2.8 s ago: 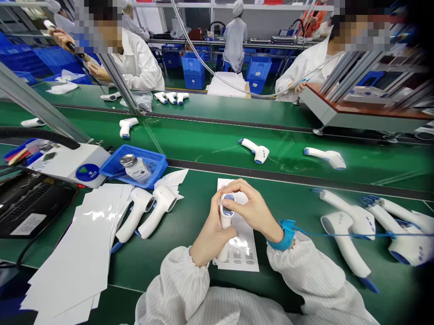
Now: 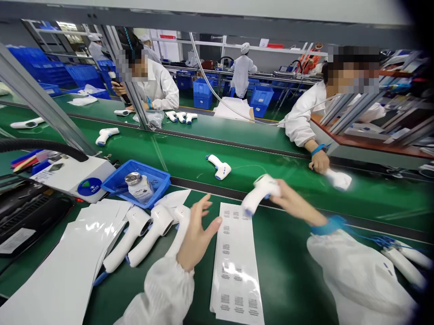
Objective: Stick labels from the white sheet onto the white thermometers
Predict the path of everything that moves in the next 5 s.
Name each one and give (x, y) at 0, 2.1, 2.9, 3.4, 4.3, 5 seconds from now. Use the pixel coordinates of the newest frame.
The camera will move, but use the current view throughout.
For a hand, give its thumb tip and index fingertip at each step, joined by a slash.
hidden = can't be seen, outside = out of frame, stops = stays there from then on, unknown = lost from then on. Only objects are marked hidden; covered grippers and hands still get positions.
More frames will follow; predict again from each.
white and blue thermometer: (261, 192) hidden (334, 249) stops
white and blue thermometer: (219, 166) hidden (311, 248) stops
white and blue thermometer: hidden outside outside (246, 284) (250, 281) (255, 276)
left hand: (218, 219)/(213, 198) outside unknown

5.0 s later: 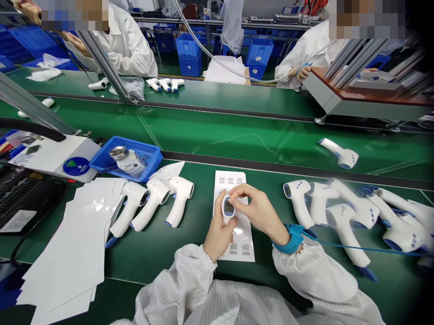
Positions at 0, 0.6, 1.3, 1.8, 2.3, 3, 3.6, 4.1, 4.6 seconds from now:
white and blue thermometer: (229, 209) (228, 210) (228, 209) (210, 140) (102, 104) stops
white and blue thermometer: (341, 153) (341, 153) (341, 153) (341, 153) (298, 144) (222, 219) (227, 196) stops
left hand: (236, 215)/(224, 190) (227, 211)/(222, 191) (231, 215)/(223, 192) (219, 188)/(207, 172) (210, 196)/(214, 190) (226, 215)/(202, 194) (235, 192)/(217, 179) (232, 194)/(219, 177) (234, 196)/(219, 177)
right hand: (232, 199)/(231, 201) (231, 199)/(230, 200) (228, 197)/(226, 196) (209, 160)/(212, 152) (293, 149)/(304, 140) (244, 179)/(242, 176) (240, 174)/(238, 177) (242, 218)/(240, 220) (230, 186)/(231, 189)

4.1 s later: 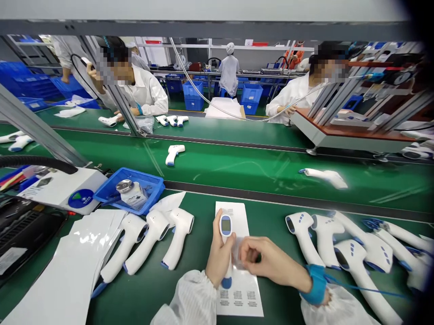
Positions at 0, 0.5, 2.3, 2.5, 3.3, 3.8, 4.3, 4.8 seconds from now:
white and blue thermometer: (226, 237) (227, 236) (228, 238) (216, 230) (200, 157) stops
white and blue thermometer: (328, 177) (328, 177) (328, 177) (328, 177) (258, 211) (208, 235) (212, 217) (210, 218)
right hand: (245, 258)/(243, 262) (231, 221)/(232, 225) (227, 215)/(227, 216) (229, 223)/(230, 223) unknown

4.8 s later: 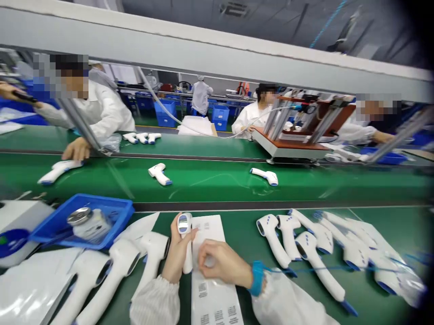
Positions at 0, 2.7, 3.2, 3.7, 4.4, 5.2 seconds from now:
white and blue thermometer: (185, 235) (194, 259) (195, 260) (195, 262) (182, 248) (182, 255)
right hand: (202, 270)/(201, 269) (206, 241)/(205, 246) (206, 242)/(204, 246) (208, 234)/(207, 238) (202, 252)/(205, 237) (196, 240)/(193, 242)

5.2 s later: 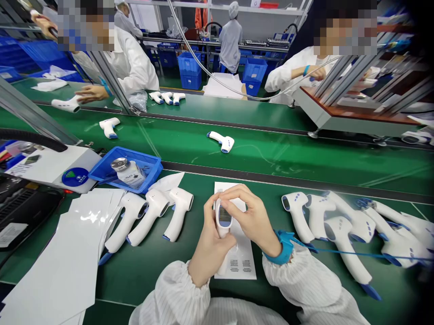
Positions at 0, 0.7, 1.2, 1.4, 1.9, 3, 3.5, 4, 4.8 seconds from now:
white and blue thermometer: (223, 217) (236, 136) (233, 129) stops
white and blue thermometer: (222, 141) (222, 141) (189, 131) (188, 167) (202, 218) (207, 203) (264, 115) (272, 102) (272, 102)
white and blue thermometer: hidden hidden (388, 156) (388, 156) (388, 156) (388, 156) (388, 156) (322, 138) (216, 226)
left hand: (231, 236)/(221, 195) (222, 220)/(220, 200) (189, 207)/(190, 195) (186, 197)/(174, 178) (215, 206)/(200, 187) (217, 198)/(202, 181) unknown
right hand: (222, 202)/(219, 203) (238, 150)/(243, 142) (201, 141)/(204, 139) (211, 168)/(205, 158) (230, 213)/(226, 212) (215, 225)/(213, 208) (256, 123)/(258, 124) (289, 151)/(290, 148) (225, 281)/(223, 252)

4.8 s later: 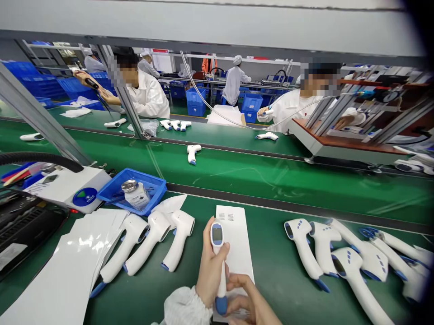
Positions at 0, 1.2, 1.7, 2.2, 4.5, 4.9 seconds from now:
white and blue thermometer: (218, 253) (223, 242) stops
left hand: (229, 240)/(209, 219) (230, 235)/(218, 217) (228, 234)/(216, 217) (233, 238)/(222, 216) stops
right hand: (227, 323)/(224, 287) (234, 211)/(231, 214) (237, 233)/(235, 238) (231, 231)/(230, 233) (230, 225)/(228, 227) (229, 225)/(228, 227)

